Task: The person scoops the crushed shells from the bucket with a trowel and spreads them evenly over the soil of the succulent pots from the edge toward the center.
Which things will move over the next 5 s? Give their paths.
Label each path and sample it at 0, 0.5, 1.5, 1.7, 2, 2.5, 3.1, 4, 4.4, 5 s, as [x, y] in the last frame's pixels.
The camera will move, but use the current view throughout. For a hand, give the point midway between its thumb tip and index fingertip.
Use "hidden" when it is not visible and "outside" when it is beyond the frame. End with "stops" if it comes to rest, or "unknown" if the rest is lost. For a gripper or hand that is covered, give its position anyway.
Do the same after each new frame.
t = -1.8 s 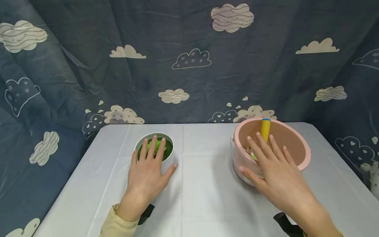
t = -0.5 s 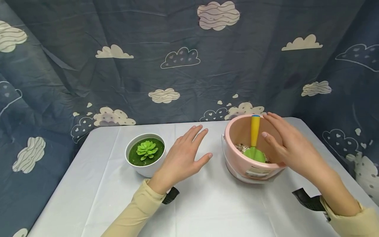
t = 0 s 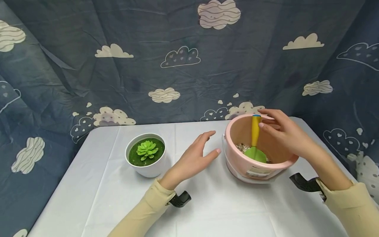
green trowel with yellow handle: [254, 143] [254, 143] [252, 143] [252, 143] [259, 137] [265, 130] [259, 131] [250, 140] [252, 141] [254, 138]
left hand: [223, 140] [232, 135] [242, 131] stops
right hand: [263, 120] [258, 118] [256, 124] [256, 124] [267, 117] [280, 123] [271, 119] [259, 127] [258, 126] [264, 119]

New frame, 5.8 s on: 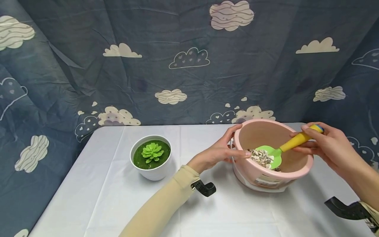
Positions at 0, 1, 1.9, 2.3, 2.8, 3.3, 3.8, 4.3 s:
green trowel with yellow handle: [283, 149] [291, 144] [291, 144] [292, 144] [291, 141] [287, 136] [273, 132] [261, 130]
left hand: [250, 138] [249, 138] [249, 139] [246, 141] [236, 141] [225, 143] [207, 141] [183, 137]
right hand: [304, 129] [324, 129] [325, 129] [327, 129] [328, 127] [323, 123] [308, 118] [296, 116]

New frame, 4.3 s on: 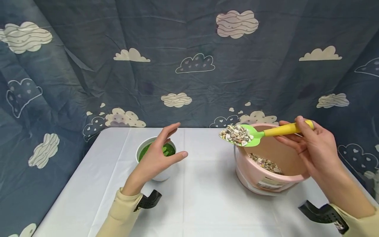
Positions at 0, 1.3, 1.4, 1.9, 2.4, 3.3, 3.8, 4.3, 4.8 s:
green trowel with yellow handle: [265, 133] [226, 135] [223, 136] [206, 138] [191, 141] [178, 142] [175, 142] stops
left hand: [189, 138] [154, 151] stops
right hand: [299, 121] [256, 121] [252, 122] [235, 124] [216, 127] [201, 130] [197, 131] stops

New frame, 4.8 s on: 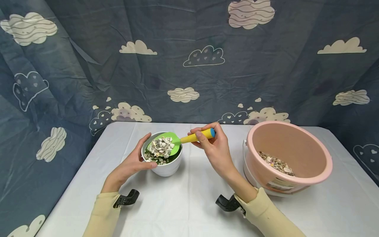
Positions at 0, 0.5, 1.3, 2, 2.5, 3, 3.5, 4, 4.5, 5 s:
green trowel with yellow handle: [181, 140] [182, 140] [176, 136] [171, 135] [173, 135] [183, 134] [195, 137] [218, 132] [244, 135] [273, 135]
left hand: [160, 147] [160, 147] [160, 147] [160, 148] [160, 148] [160, 148] [161, 148] [160, 149] [155, 143] [161, 138]
right hand: [204, 131] [205, 130] [191, 123] [183, 121] [185, 124] [203, 121] [220, 124] [247, 123] [277, 127] [313, 129]

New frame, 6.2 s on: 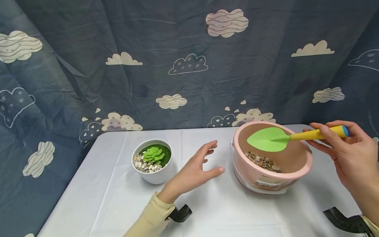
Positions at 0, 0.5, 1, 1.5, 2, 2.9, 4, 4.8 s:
green trowel with yellow handle: [293, 137] [280, 142] [275, 143] [272, 145] [271, 144] [275, 138] [281, 144] [284, 151]
left hand: [226, 154] [238, 151] [247, 146] [250, 143] stops
right hand: [325, 127] [301, 132] [289, 129] [284, 132] [281, 131] [287, 130] [289, 140] [286, 136]

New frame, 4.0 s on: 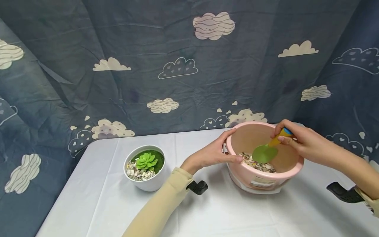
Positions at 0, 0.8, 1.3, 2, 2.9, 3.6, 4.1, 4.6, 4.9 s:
green trowel with yellow handle: [272, 144] [276, 150] [276, 152] [264, 155] [259, 149] [277, 152] [282, 150] stops
right hand: [280, 139] [277, 135] [277, 136] [262, 135] [268, 128] [302, 132] [308, 131] [312, 131] [314, 132]

